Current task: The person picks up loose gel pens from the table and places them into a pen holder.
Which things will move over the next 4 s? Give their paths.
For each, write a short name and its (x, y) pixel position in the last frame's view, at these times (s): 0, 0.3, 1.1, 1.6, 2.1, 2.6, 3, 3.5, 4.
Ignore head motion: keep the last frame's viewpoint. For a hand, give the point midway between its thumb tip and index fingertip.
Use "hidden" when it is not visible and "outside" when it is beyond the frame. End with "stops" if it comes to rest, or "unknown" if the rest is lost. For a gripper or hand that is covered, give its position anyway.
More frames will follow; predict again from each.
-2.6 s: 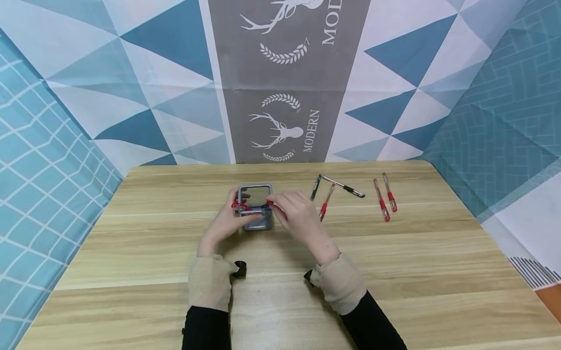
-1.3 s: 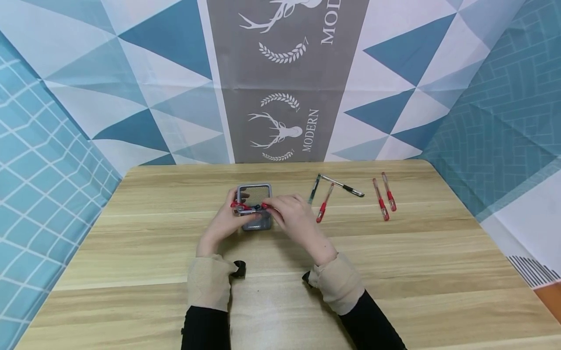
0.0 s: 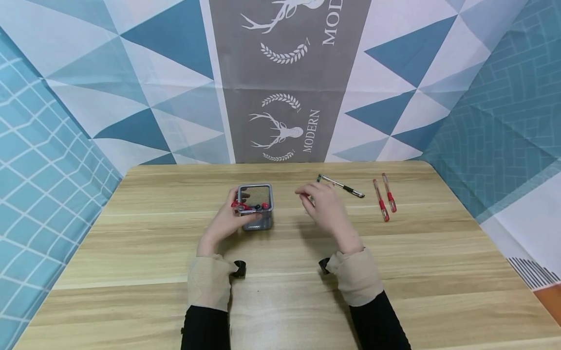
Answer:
right hand: (293, 195) (299, 195) (312, 209) (315, 213) (313, 220) (313, 223) (314, 224) (315, 225) (322, 212)

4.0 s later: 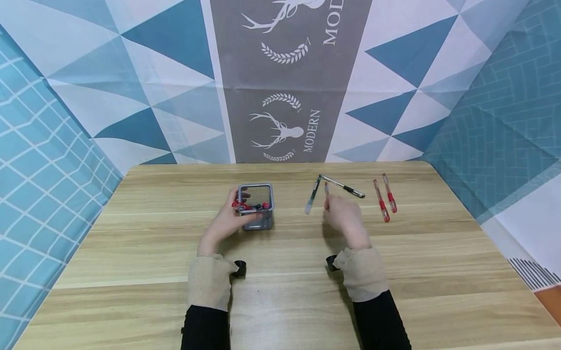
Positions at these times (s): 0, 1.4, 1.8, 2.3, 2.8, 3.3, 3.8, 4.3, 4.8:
red gel pen: (327, 199) (332, 187) (331, 187) (333, 184) (330, 190) (326, 188) (315, 188) (309, 186) (302, 183)
right hand: (322, 212) (329, 184) (329, 181) (332, 173) (330, 170) (325, 170) (317, 172) (311, 174) (309, 173)

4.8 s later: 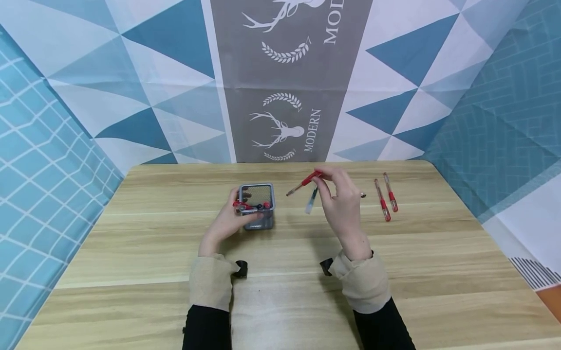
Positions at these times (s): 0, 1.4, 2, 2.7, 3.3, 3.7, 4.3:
red gel pen: (303, 183) (276, 196) (271, 201) (268, 204) stops
right hand: (310, 173) (281, 189) (270, 195) (264, 199) (262, 202) stops

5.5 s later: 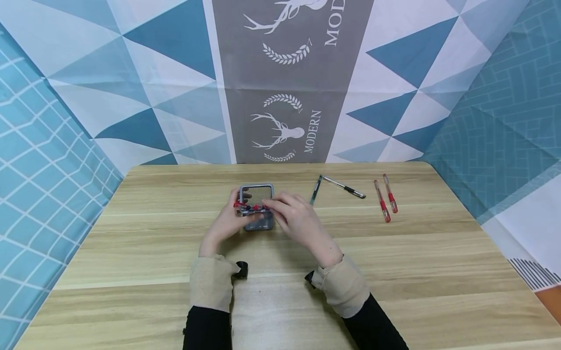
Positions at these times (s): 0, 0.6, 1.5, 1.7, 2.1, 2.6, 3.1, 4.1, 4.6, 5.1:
dark green pen with translucent cap: (315, 194) (315, 194) (315, 194) (315, 194) (315, 194) (315, 194) (315, 194) (323, 193) (326, 199) (326, 200)
right hand: (260, 207) (261, 206) (271, 201) (277, 198) (288, 193) (301, 200) (300, 210) (301, 219) (301, 222) (303, 224)

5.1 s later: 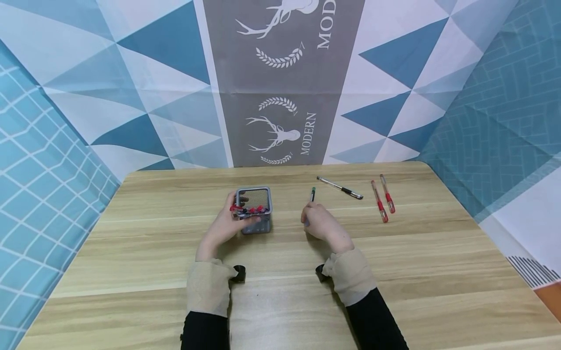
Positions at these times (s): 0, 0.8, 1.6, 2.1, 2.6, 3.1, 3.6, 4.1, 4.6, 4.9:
dark green pen with translucent cap: (312, 201) (313, 201) (312, 198) (306, 205) (305, 202) (303, 200) (299, 197) (292, 195) (288, 191) (284, 194)
right hand: (300, 226) (296, 222) (295, 211) (299, 204) (299, 196) (299, 189) (297, 182) (290, 179) (290, 182) (284, 185)

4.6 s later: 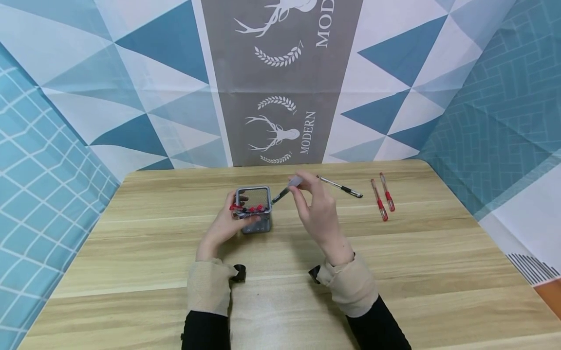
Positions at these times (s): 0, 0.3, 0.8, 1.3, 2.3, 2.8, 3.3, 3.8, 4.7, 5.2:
dark green pen with translucent cap: (286, 191) (281, 193) (276, 196) (269, 199) (261, 206) stops
right hand: (289, 181) (283, 184) (274, 189) (264, 196) (257, 206) (252, 208) (252, 210) (255, 208) (265, 203) (283, 194)

